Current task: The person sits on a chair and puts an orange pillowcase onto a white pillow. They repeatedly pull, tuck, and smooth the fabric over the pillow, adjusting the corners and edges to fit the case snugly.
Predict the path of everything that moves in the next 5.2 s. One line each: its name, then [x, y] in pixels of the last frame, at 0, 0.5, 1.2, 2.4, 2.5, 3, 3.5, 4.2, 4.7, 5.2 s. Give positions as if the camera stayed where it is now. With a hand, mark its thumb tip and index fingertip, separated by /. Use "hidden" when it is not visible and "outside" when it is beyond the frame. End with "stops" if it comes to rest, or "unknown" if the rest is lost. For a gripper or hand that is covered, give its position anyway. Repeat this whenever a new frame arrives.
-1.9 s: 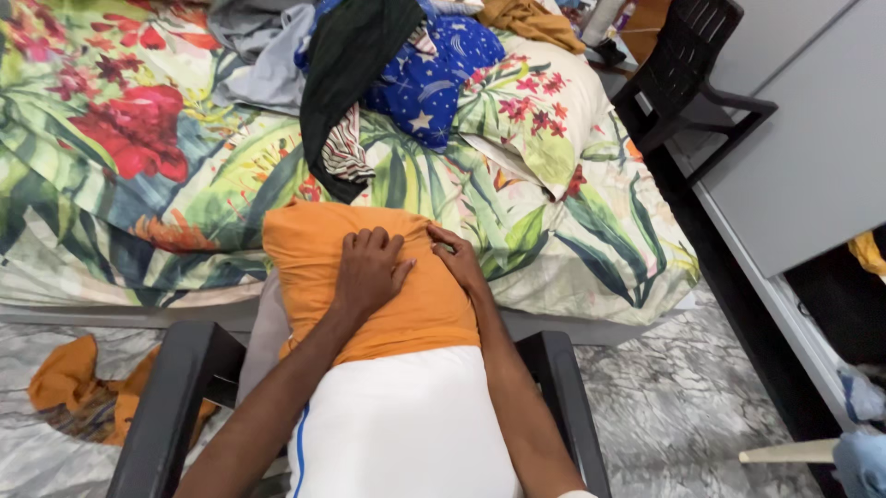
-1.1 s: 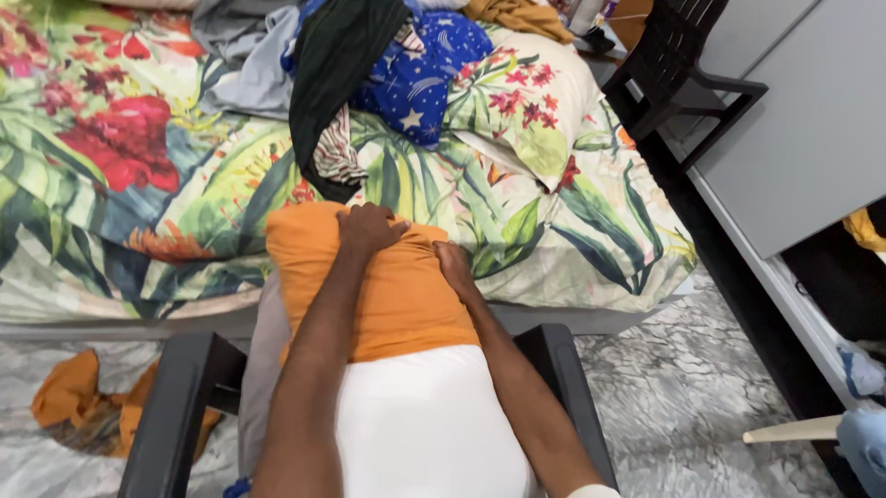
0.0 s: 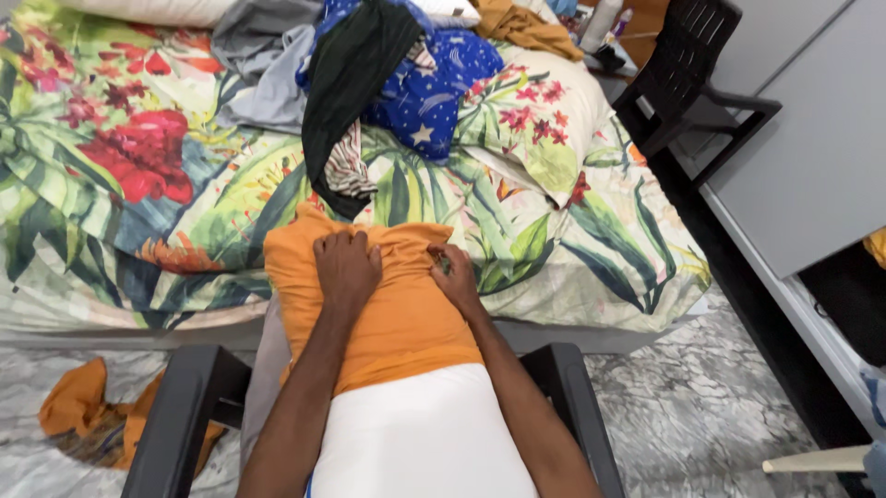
white pillow with blue piping: [418, 434] [416, 434] [414, 432] [406, 430] [408, 434] [403, 434] [399, 431] [400, 421] [396, 428] [394, 425]
left hand: [378, 246]/[363, 240] [379, 244]/[357, 249] [381, 289]/[354, 269] [339, 278]/[323, 296] [336, 279]/[319, 298] [319, 281]/[306, 301] [294, 237]/[261, 234] [223, 178]/[222, 181] [320, 277]/[302, 265] [296, 282]/[296, 296]
right hand: [435, 267]/[434, 252] [443, 266]/[449, 278] [421, 276]/[435, 286] [415, 262]/[430, 272] [416, 264]/[440, 282] [382, 287]/[389, 260] [365, 292]/[408, 291] [342, 287]/[340, 273] [343, 318]/[355, 300] [311, 306]/[322, 279]

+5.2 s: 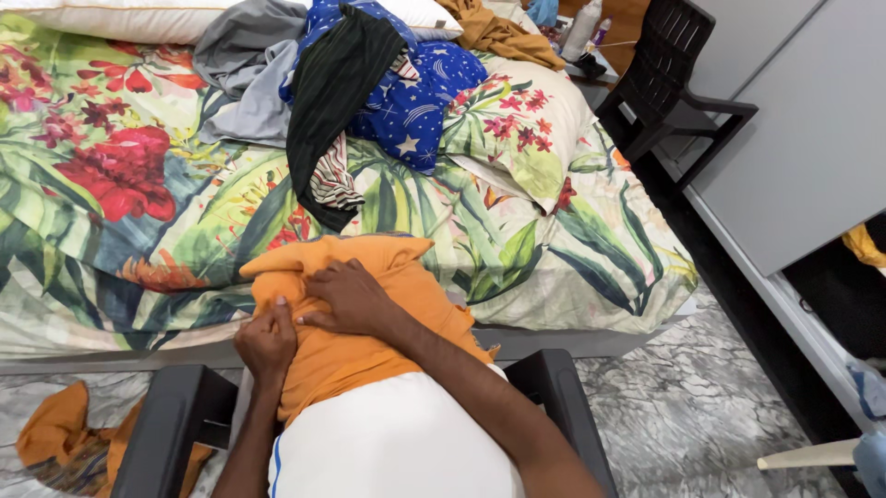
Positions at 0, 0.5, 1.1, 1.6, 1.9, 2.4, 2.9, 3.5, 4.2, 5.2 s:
orange pillowcase: [360, 324] [363, 323] [367, 271] [355, 291] [357, 292] [350, 292] [355, 275] [354, 251] [365, 277] [393, 279]
white pillow with blue piping: [388, 443] [390, 448] [418, 427] [411, 429] [414, 433] [417, 449] [401, 443] [383, 414] [399, 444] [405, 438]
left hand: [283, 300]/[283, 314] [287, 300]/[284, 321] [271, 182]/[286, 213] [338, 299]/[330, 293] [337, 306]/[331, 313] [351, 333]/[324, 327] [322, 287]/[316, 313] [316, 329]/[277, 307] [318, 354]/[300, 331] [351, 381]/[338, 350]
right hand: [299, 325]/[310, 296] [323, 316]/[333, 293] [409, 266]/[414, 250] [396, 282]/[400, 280] [402, 293]/[406, 296] [397, 310]/[411, 301] [404, 279]/[430, 293] [369, 308]/[372, 293] [348, 437]/[361, 412] [492, 364]/[484, 322]

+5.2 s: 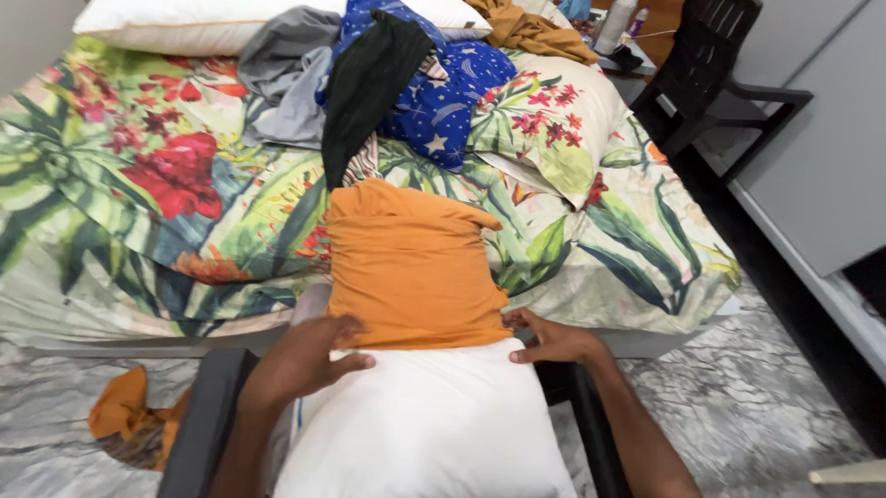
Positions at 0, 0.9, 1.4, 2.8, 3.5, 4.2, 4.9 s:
orange pillowcase: [413, 270] [398, 267] [394, 266] [385, 187] [345, 188] [318, 201] [320, 208]
white pillow with blue piping: [422, 422] [403, 401] [423, 417] [396, 343] [387, 318] [420, 302] [396, 325]
left hand: [371, 364]/[360, 336] [492, 362]/[489, 359] [424, 358]/[409, 340] [417, 298]/[410, 305] [339, 305]/[327, 306] [324, 279]/[298, 289] [341, 311]/[318, 299]
right hand: [509, 355]/[502, 314] [490, 306]/[484, 301] [490, 327]/[489, 316] [466, 267]/[476, 264] [335, 270]/[334, 244] [355, 314]/[353, 304] [429, 265]/[457, 238]

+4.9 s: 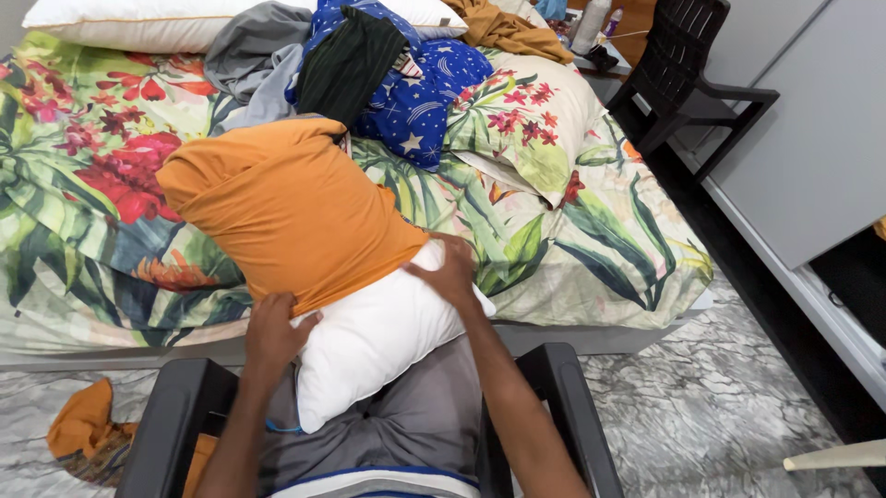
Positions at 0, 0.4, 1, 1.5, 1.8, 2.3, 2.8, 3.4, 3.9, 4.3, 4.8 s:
orange pillowcase: [293, 210] [283, 209] [292, 199] [258, 219] [250, 226] [273, 243] [274, 246] [349, 219] [349, 222] [335, 244] [321, 244]
white pillow with blue piping: [377, 329] [407, 292] [380, 301] [349, 342] [339, 364] [340, 383] [337, 366] [351, 347] [367, 358] [436, 326] [422, 342]
left hand: [318, 316]/[294, 305] [367, 279]/[358, 284] [330, 311]/[329, 297] [218, 325]/[171, 285] [296, 228]/[281, 208] [341, 278]/[327, 240] [404, 259]/[410, 254] [407, 313]/[396, 286] [313, 284]/[307, 285] [384, 355]/[374, 361] [358, 372]/[332, 365]
right hand: [409, 267]/[437, 238] [431, 223]/[440, 209] [328, 385]/[340, 372] [333, 256]/[343, 211] [308, 268]/[312, 238] [357, 343]/[357, 325] [403, 307]/[409, 278] [419, 288]/[428, 285] [307, 372]/[311, 313] [339, 311]/[340, 280] [369, 364]/[363, 342]

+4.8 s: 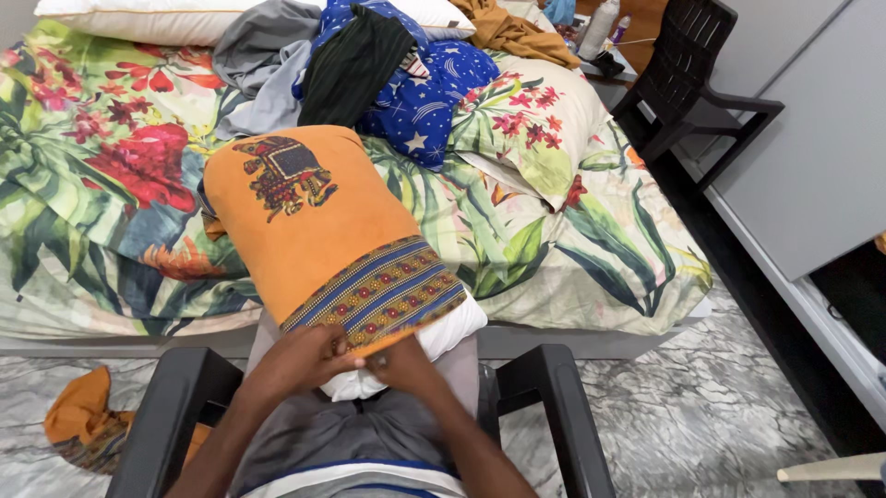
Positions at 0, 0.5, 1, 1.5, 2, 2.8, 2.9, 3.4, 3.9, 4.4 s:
orange pillowcase: [325, 238] [326, 247] [308, 246] [328, 248] [352, 246] [392, 153] [368, 219] [357, 222] [360, 231] [367, 237]
white pillow with blue piping: [422, 339] [390, 357] [336, 370] [311, 384] [379, 380] [433, 301] [418, 321] [388, 354] [382, 370] [386, 378]
left hand: [357, 367]/[332, 359] [433, 345]/[421, 337] [445, 294]/[451, 283] [422, 331]/[412, 300] [401, 357]/[386, 315] [394, 402]/[402, 384] [338, 400]/[327, 390] [377, 298]/[356, 271] [405, 283]/[392, 236] [405, 346]/[387, 294]
right hand: [368, 359]/[363, 338] [431, 273]/[426, 282] [404, 300]/[408, 277] [420, 294]/[416, 291] [461, 298]/[463, 279] [330, 333]/[321, 312] [336, 368]/[310, 336] [389, 285]/[400, 279] [389, 312]/[401, 321] [408, 354]/[426, 314]

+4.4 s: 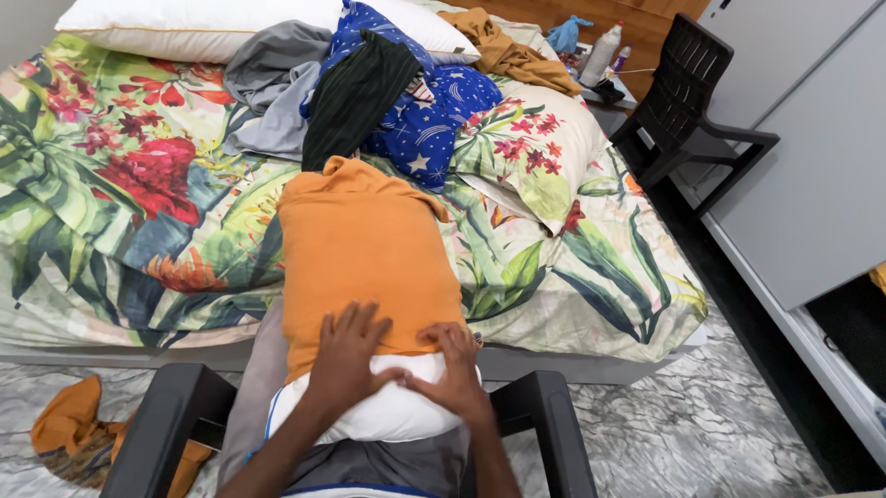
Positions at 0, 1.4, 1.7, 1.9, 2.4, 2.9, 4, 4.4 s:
orange pillowcase: [368, 260] [343, 269] [359, 326] [359, 326] [360, 328] [363, 335] [370, 346] [373, 352]
white pillow with blue piping: [381, 401] [382, 399] [378, 459] [378, 459] [373, 470] [366, 476] [385, 489] [385, 497]
left hand: [401, 369]/[385, 316] [390, 346]/[378, 336] [361, 354]/[351, 351] [351, 276]/[335, 262] [352, 243]/[344, 240] [351, 256]/[342, 263] [363, 243]/[359, 241] [354, 221]/[352, 220]
right hand: [404, 378]/[423, 338] [430, 342]/[439, 348] [427, 388]/[428, 379] [423, 298]/[425, 285] [384, 239]/[389, 238] [383, 263]/[389, 255] [391, 301]/[394, 301] [379, 312]/[387, 314]

